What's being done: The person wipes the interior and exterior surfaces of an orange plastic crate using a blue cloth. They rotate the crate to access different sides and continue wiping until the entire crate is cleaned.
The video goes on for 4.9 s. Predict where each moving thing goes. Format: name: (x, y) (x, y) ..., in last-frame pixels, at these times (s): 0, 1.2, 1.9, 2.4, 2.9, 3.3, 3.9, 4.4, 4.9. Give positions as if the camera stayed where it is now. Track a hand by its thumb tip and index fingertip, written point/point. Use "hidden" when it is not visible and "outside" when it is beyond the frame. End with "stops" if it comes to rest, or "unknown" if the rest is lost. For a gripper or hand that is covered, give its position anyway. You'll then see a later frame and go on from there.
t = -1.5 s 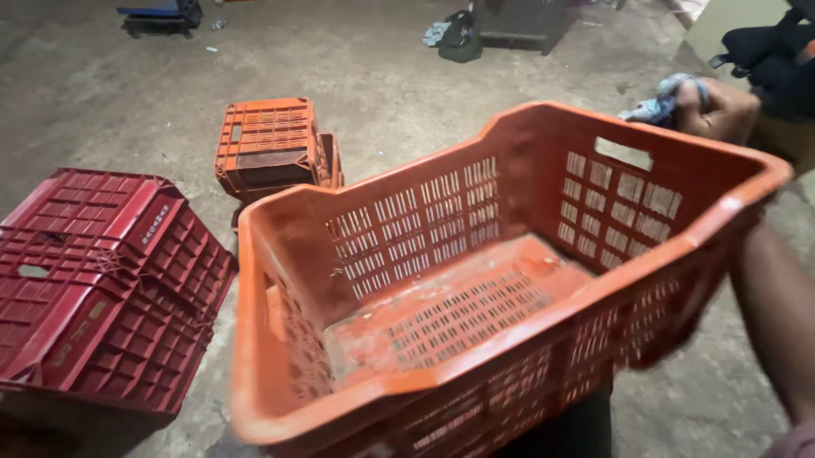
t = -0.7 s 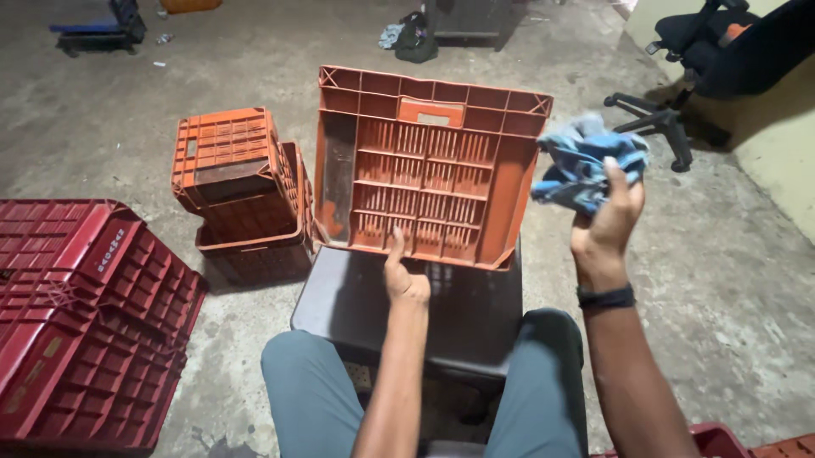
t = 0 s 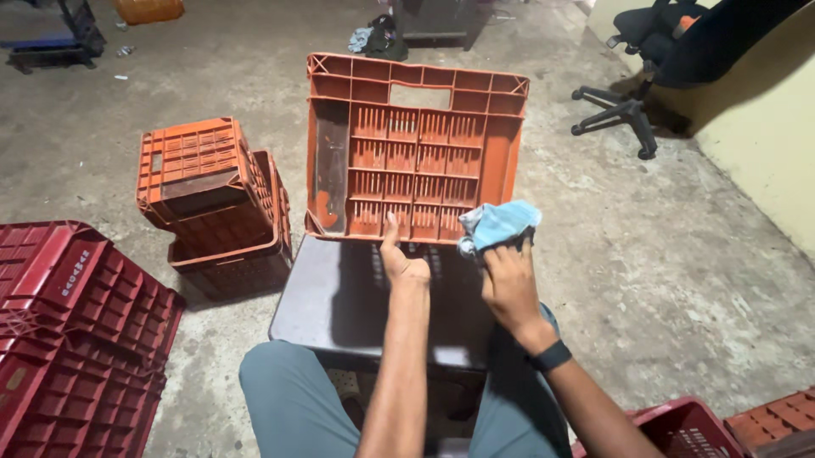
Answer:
orange plastic crate: (414, 153) (437, 174) (440, 177) (470, 175) (444, 181) (450, 167) (447, 166) (433, 174) (427, 178)
blue cloth: (499, 225) (546, 156) (522, 263) (367, 112) (358, 250) (365, 138) (371, 185) (372, 235) (428, 100)
left hand: (392, 217)/(394, 208) (410, 255)/(409, 256) (417, 266)/(412, 270) (417, 267)/(412, 256) (380, 269)/(389, 247) (407, 249)/(406, 243) (395, 256)/(397, 245) (384, 257)/(389, 245) (399, 264)/(399, 262)
right hand: (485, 264)/(484, 254) (532, 179)/(530, 169) (529, 261)/(531, 250) (379, 146)/(381, 131) (364, 297)/(376, 290) (355, 194)/(353, 174) (357, 232)/(365, 220) (382, 274)/(374, 265) (419, 148)/(418, 147)

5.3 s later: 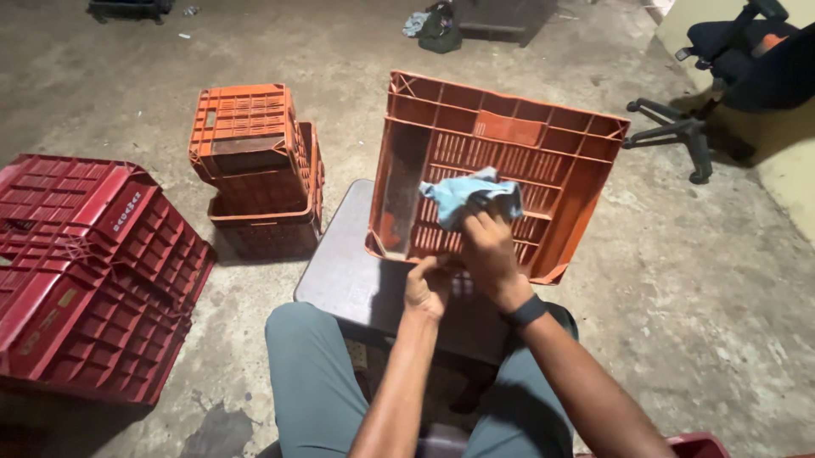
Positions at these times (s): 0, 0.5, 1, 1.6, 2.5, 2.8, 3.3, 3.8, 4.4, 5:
orange plastic crate: (490, 165) (486, 161) (478, 162) (487, 166) (479, 183) (475, 185) (493, 189) (497, 182) (504, 164) (495, 163)
blue cloth: (471, 197) (498, 232) (526, 177) (545, 210) (550, 124) (593, 126) (396, 107) (389, 185) (409, 227) (515, 212)
left hand: (432, 256)/(439, 246) (425, 246)/(434, 239) (422, 245)/(422, 237) (432, 249)/(431, 247) (429, 256)/(428, 248) (431, 260)/(433, 247) (427, 262)/(437, 250) (434, 256)/(441, 244) (430, 252)/(441, 233) (425, 256)/(434, 248)
right hand: (467, 230)/(460, 221) (504, 260)/(499, 253) (520, 201)/(514, 184) (544, 226)/(552, 213) (540, 146)/(550, 142) (584, 142)/(606, 120) (397, 138)/(401, 134) (402, 217)/(403, 215) (421, 254)/(418, 246) (511, 238)/(511, 228)

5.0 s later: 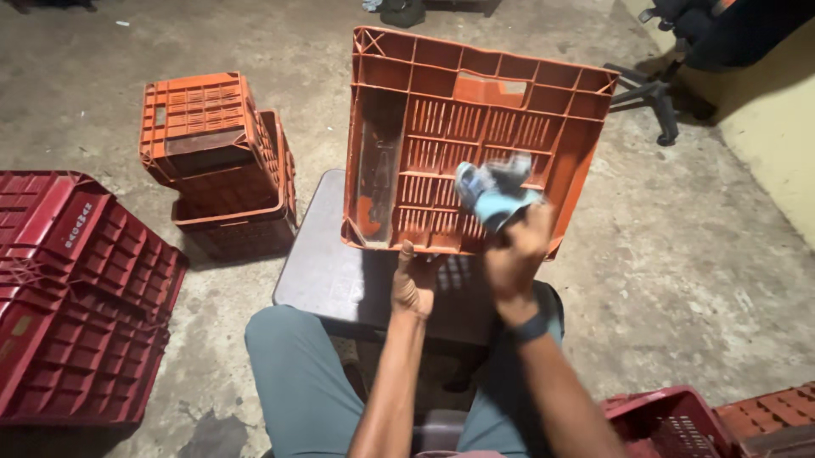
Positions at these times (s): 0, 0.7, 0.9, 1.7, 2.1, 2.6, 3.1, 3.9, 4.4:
orange plastic crate: (471, 142) (464, 165) (468, 158) (472, 155) (474, 139) (470, 138) (485, 133) (482, 154) (460, 158)
blue cloth: (497, 193) (551, 136) (497, 199) (431, 206) (396, 154) (363, 142) (387, 60) (383, 99) (369, 200)
left hand: (407, 245)/(415, 235) (408, 255)/(407, 254) (407, 260)/(408, 249) (406, 247)/(411, 233) (400, 229)/(414, 217) (399, 226)/(408, 210) (403, 230)/(414, 217) (406, 238)/(413, 224) (398, 243)/(410, 222)
right hand: (495, 220)/(495, 210) (548, 162)/(551, 147) (502, 228)/(497, 215) (443, 231)/(438, 218) (408, 163)/(408, 159) (371, 162)/(369, 160) (396, 100)/(400, 79) (398, 130)/(400, 122) (399, 216)/(393, 214)

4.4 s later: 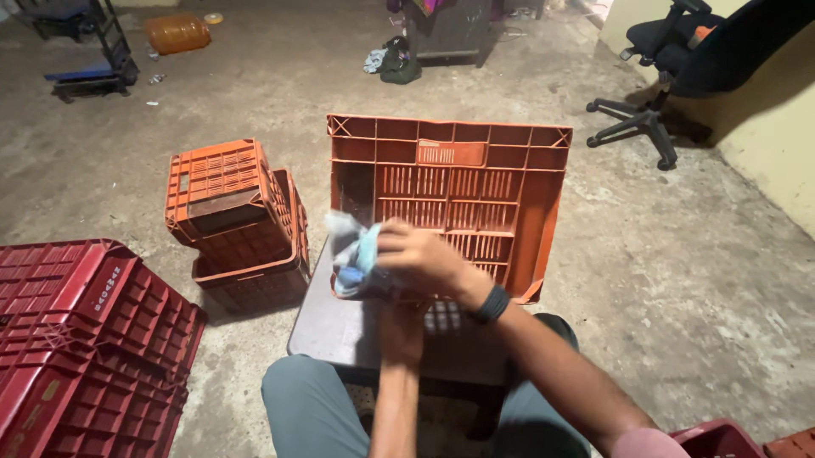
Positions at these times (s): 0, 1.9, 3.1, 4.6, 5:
orange plastic crate: (446, 206) (784, 201) hidden (691, 334) (691, 334)
blue cloth: (357, 254) outside (782, 369) (495, 345) (524, 327)
orange plastic crate: (227, 201) (227, 201) (227, 201) (269, 152) (430, 207)
left hand: (391, 291)/(402, 270) (627, 285)/(637, 286) (265, 257)/(269, 268) (137, 178)/(124, 204) (237, 265)/(239, 276)
right hand: (386, 268)/(379, 266) outside (798, 386)/(803, 384) (504, 338)/(503, 334) (608, 278)/(604, 268)

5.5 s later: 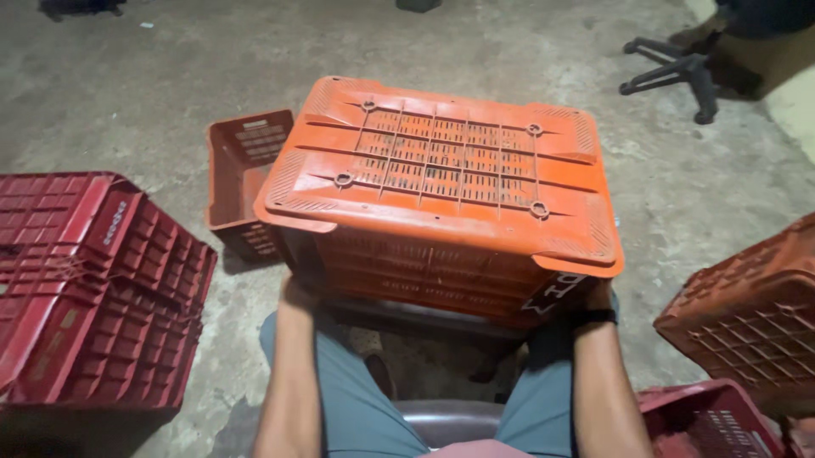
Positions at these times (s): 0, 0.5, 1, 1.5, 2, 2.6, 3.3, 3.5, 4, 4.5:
blue cloth: (585, 254) (664, 214) (506, 197) (565, 231) (525, 186) (527, 188) (313, 221) (402, 190) (289, 198) (284, 171)
orange plastic crate: (443, 191) (442, 185) (449, 180) (433, 191) (413, 176) (405, 180) (384, 194) (374, 191) (370, 198) (372, 199)
left hand: (299, 252)/(309, 253) (271, 222)/(270, 203) (325, 169)/(297, 143) (304, 181)/(287, 157) (319, 181)/(276, 162) (304, 171)/(274, 158) (253, 160)/(274, 146) (245, 159)/(272, 144) (241, 167)/(261, 139) (235, 167)/(250, 136)
right hand: (584, 233)/(580, 224) (649, 223)/(648, 204) (477, 209)/(480, 199) (539, 238)/(542, 222) (501, 194)/(499, 180) (507, 203)/(508, 189) (320, 253)/(299, 231) (387, 209)/(382, 195) (283, 236)/(261, 213) (269, 204)/(263, 199)

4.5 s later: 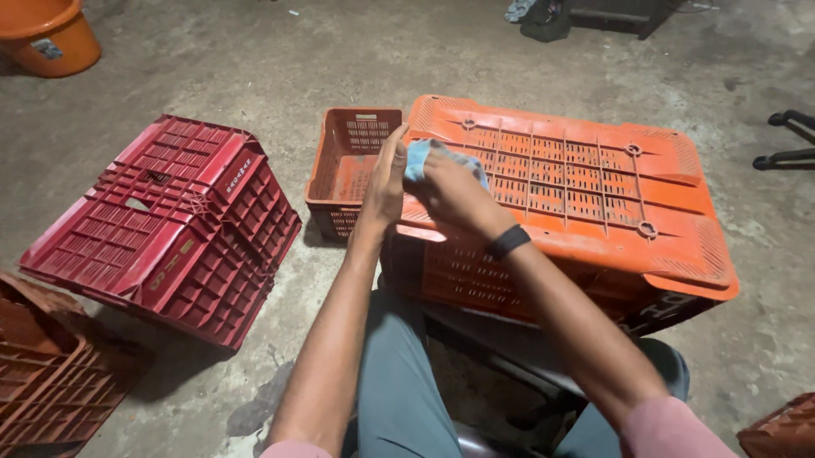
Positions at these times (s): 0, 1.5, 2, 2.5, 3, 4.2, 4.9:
blue cloth: (433, 162) (510, 178) (688, 195) (554, 170) (703, 220) (678, 139) (504, 98)
orange plastic crate: (554, 206) (573, 205) (542, 202) (561, 206) (538, 206) (546, 195) (557, 199)
left hand: (397, 147)/(405, 123) (438, 144)/(426, 130) (492, 194)/(489, 164) (500, 184)/(496, 163) (489, 180)/(479, 163) (501, 186)/(483, 152) (496, 183)/(481, 150)
right hand: (410, 188)/(406, 182) (493, 201)/(488, 184) (691, 223)/(671, 200) (547, 192)/(538, 178) (687, 243)/(685, 210) (671, 151)/(668, 142) (504, 115)/(504, 116)

